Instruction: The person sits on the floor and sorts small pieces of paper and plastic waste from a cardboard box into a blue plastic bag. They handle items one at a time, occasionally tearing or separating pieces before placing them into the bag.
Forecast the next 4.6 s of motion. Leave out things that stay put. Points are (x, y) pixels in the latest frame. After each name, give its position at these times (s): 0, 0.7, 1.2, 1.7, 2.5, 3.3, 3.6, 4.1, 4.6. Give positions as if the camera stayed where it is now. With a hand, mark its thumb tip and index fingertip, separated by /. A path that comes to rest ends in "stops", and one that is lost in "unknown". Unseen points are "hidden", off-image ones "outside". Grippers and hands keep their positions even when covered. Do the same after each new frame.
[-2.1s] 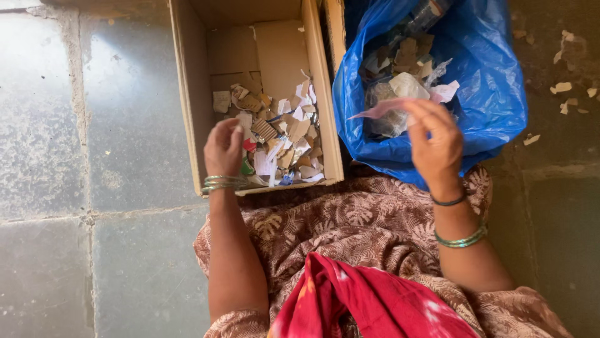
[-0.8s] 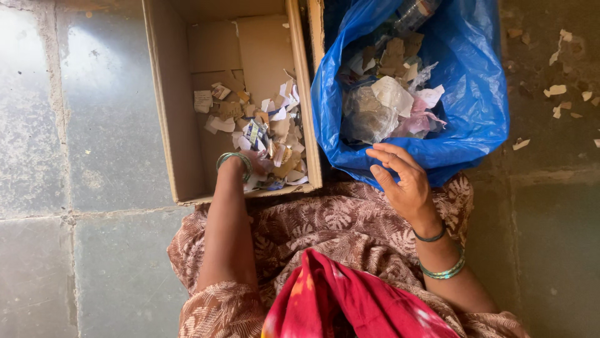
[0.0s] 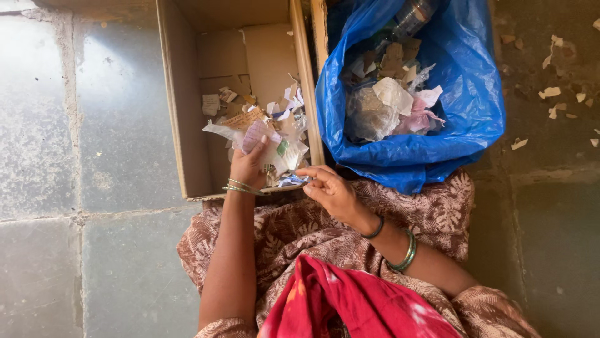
clear plastic film scrap: (292, 148) (335, 120) (414, 79) stops
crinkled clear plastic wrapper: hidden (286, 156) (291, 156) (354, 109) (364, 109) (364, 109) hidden hidden hidden
white printed paper scrap: (272, 156) (259, 159) (262, 154) (263, 154) (278, 157) (385, 84) hidden hidden hidden
brown cardboard scrap: (243, 119) (228, 118) (223, 121) (225, 119) (225, 123) (295, 119) (384, 87) (351, 94) (351, 94)
translucent white plastic scrap: (221, 131) (207, 132) (212, 137) (213, 137) (213, 140) (234, 131) (237, 129) (259, 136) (279, 132)
pink lined paper scrap: (257, 136) (240, 136) (236, 133) (241, 134) (242, 134) (271, 144) (272, 144) (285, 143) hidden
green scrap: (282, 146) (267, 148) (268, 141) (270, 139) (271, 136) (286, 158) (287, 157) hidden hidden
left hand: (265, 138)/(266, 130) (249, 138)/(246, 125) (248, 134)/(246, 124) (250, 133)/(247, 125) (252, 134)/(250, 125) (275, 147)/(275, 136) (275, 149)/(276, 137) (289, 157)/(291, 151) (285, 151)/(283, 138)
right hand: (307, 189)/(299, 173) (353, 132)/(350, 112) (309, 177)/(301, 161) (377, 141)/(379, 117) (295, 176)/(288, 166) (320, 149)/(311, 130) (379, 123)/(387, 96) (291, 164)/(282, 152) (295, 154)/(286, 132)

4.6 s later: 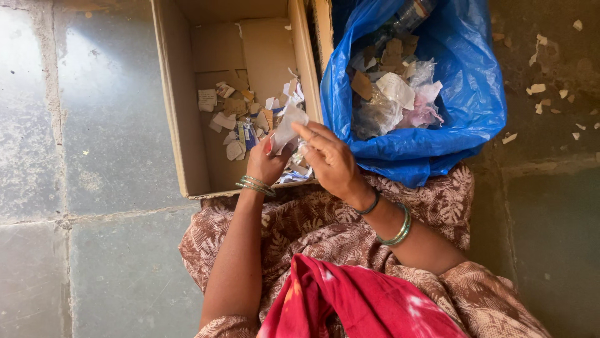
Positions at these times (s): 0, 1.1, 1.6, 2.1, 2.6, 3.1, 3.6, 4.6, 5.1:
translucent white plastic scrap: (289, 126) (371, 70) (371, 70) (371, 70) (371, 70) (371, 70) hidden hidden hidden
pink lined paper scrap: hidden (288, 149) (293, 151) (297, 145) (291, 136) (329, 113) (369, 93) hidden hidden
cream card scrap: hidden hidden hidden hidden (388, 100) (365, 117) stops
green scrap: hidden (300, 167) (302, 173) (297, 166) (289, 159) (282, 150) (285, 148) hidden hidden
small off-white paper scrap: hidden hidden hidden hidden hidden (266, 126) (269, 125) (289, 140) (411, 90)
left hand: (291, 146)/(289, 133) (284, 157)/(284, 139) (297, 157)/(298, 150) (288, 143)/(291, 142) (279, 137)/(282, 137) (272, 135)/(273, 135) (273, 134)/(274, 136) (281, 138)/(291, 132) (272, 132)/(284, 127)
right hand: (306, 148)/(297, 125) (326, 149)/(313, 139) (308, 142)/(309, 132) (313, 143)/(311, 136) (401, 107)/(406, 94) (346, 137)/(341, 119) (306, 169)/(296, 153) (293, 153)/(297, 128) (401, 103)/(425, 74)

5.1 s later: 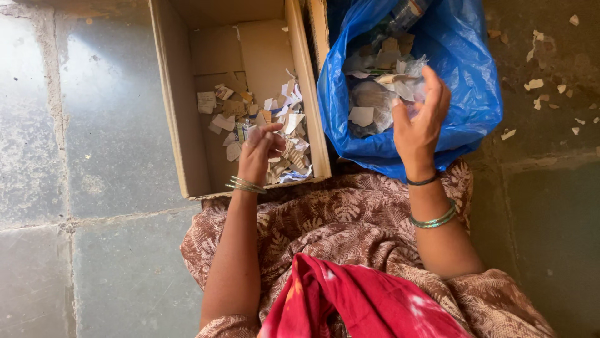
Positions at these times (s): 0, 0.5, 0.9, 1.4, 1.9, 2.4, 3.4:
small off-white paper scrap: (406, 88) (400, 65) stops
blue plastic strip: hidden hidden hidden hidden (254, 122) (256, 155) (291, 169)
left hand: (269, 132)/(281, 127) (301, 162)/(300, 144) (250, 145)/(232, 129) (271, 132)/(237, 113) (244, 125)/(240, 115) (256, 132)/(256, 125) (258, 130)/(256, 125)
right hand: (395, 100)/(418, 71) (314, 152)/(307, 146) (394, 124)/(401, 100) (376, 161)/(377, 136) (373, 160)/(368, 153) (313, 180)/(304, 166) (303, 187)/(292, 181)

